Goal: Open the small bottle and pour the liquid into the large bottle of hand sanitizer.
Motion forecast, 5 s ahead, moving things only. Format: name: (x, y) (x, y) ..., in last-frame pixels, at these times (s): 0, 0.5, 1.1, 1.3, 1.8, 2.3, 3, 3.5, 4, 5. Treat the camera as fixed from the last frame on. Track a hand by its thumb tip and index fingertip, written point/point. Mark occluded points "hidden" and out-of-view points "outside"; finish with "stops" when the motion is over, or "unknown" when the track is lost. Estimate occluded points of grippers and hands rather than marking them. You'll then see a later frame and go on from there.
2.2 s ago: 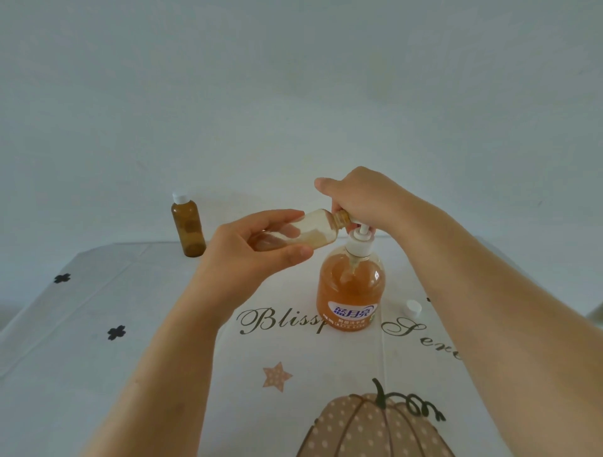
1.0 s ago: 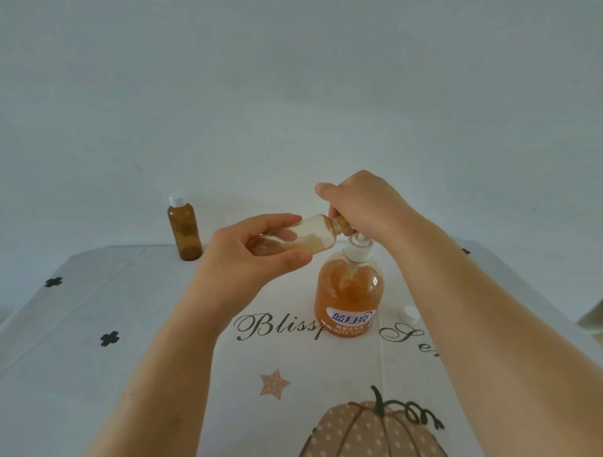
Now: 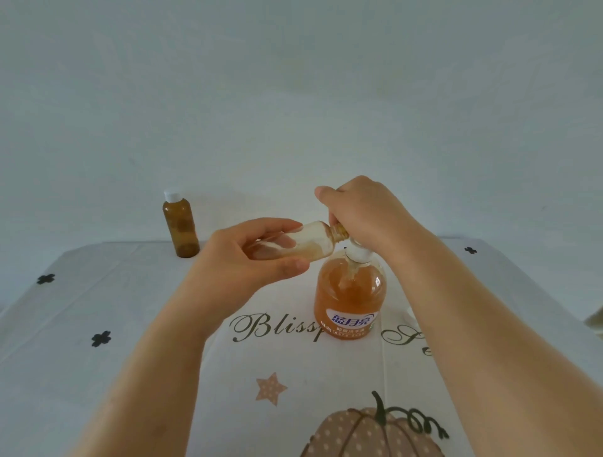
left hand: (310, 264)/(303, 225) (309, 254)/(301, 213) (308, 264)/(304, 226) (311, 261)/(305, 222) (311, 257)/(304, 215) (310, 262)/(304, 222) (310, 254)/(303, 215) (310, 261)/(304, 224) (311, 256)/(305, 216) (308, 260)/(303, 223)
right hand: (322, 189)/(332, 218) (319, 174)/(332, 213) (322, 190)/(333, 223) (322, 191)/(333, 221) (319, 172)/(331, 213) (320, 190)/(333, 221) (318, 181)/(331, 218) (318, 189)/(332, 224) (321, 177)/(330, 215) (316, 188)/(328, 222)

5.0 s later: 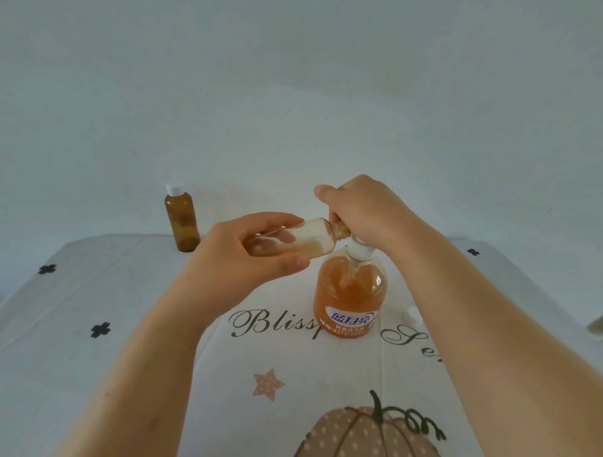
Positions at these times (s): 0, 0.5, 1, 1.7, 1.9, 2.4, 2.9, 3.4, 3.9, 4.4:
left hand: (309, 257)/(305, 220) (312, 254)/(304, 212) (310, 259)/(306, 218) (310, 255)/(303, 214) (310, 256)/(304, 218) (307, 257)/(305, 227) (313, 250)/(297, 225) (305, 252)/(295, 235) (311, 250)/(296, 229) (311, 249)/(295, 227)
right hand: (318, 185)/(330, 219) (321, 168)/(335, 213) (322, 182)/(332, 217) (323, 168)/(335, 210) (317, 170)/(333, 211) (316, 183)/(329, 221) (317, 172)/(331, 213) (322, 191)/(328, 222) (333, 191)/(330, 218) (334, 189)/(336, 211)

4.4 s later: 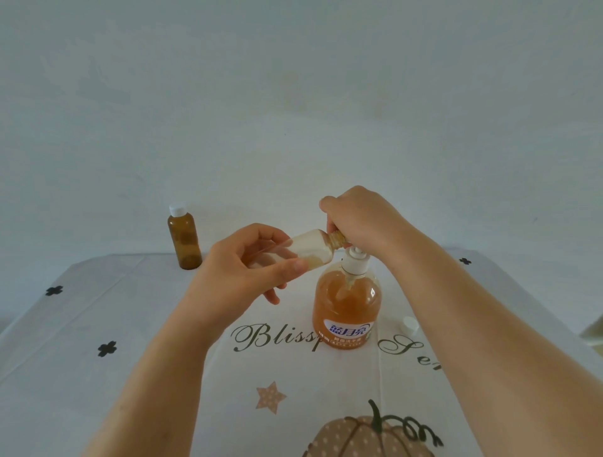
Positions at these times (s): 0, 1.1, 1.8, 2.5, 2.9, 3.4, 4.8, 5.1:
right hand: (328, 207)/(330, 228) (313, 180)/(329, 225) (321, 196)/(326, 232) (322, 192)/(329, 226) (325, 199)/(325, 233) (321, 188)/(328, 227) (317, 194)/(325, 231) (317, 198)/(326, 230)

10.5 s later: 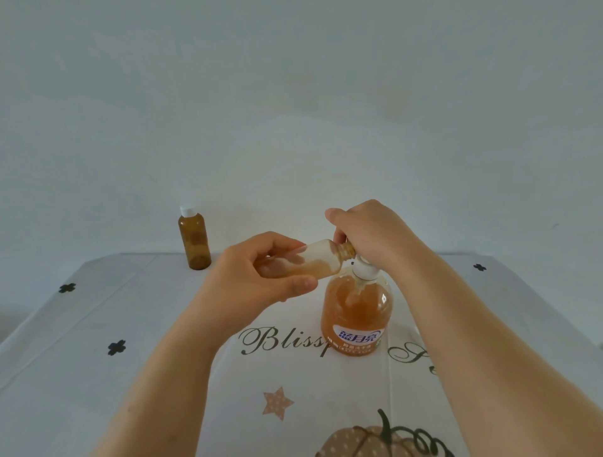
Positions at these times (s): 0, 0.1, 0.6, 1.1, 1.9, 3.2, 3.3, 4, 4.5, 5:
left hand: (315, 280)/(306, 249) (316, 281)/(306, 249) (318, 275)/(307, 243) (316, 281)/(306, 248) (322, 275)/(308, 239) (322, 276)/(312, 239) (322, 276)/(312, 239) (319, 284)/(311, 250) (324, 278)/(314, 239) (322, 279)/(311, 240)
right hand: (330, 210)/(333, 243) (330, 210)/(333, 243) (331, 193)/(340, 232) (336, 202)/(339, 234) (333, 195)/(341, 228) (332, 200)/(339, 234) (330, 201)/(338, 234) (326, 202)/(335, 239) (335, 201)/(334, 241) (329, 199)/(335, 242)

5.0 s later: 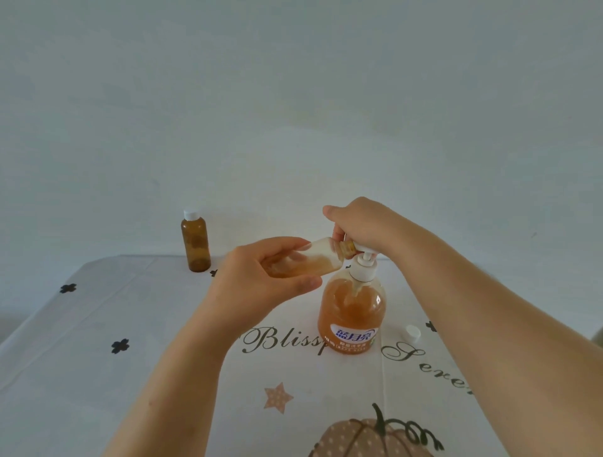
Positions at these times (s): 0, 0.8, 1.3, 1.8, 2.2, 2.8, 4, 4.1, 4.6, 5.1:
right hand: (328, 206)/(333, 246) (330, 213)/(333, 244) (334, 207)/(337, 239) (341, 215)/(340, 242) (341, 213)/(342, 237) (338, 212)/(340, 240) (337, 210)/(339, 236) (336, 213)/(338, 239) (336, 210)/(337, 236) (344, 205)/(341, 234)

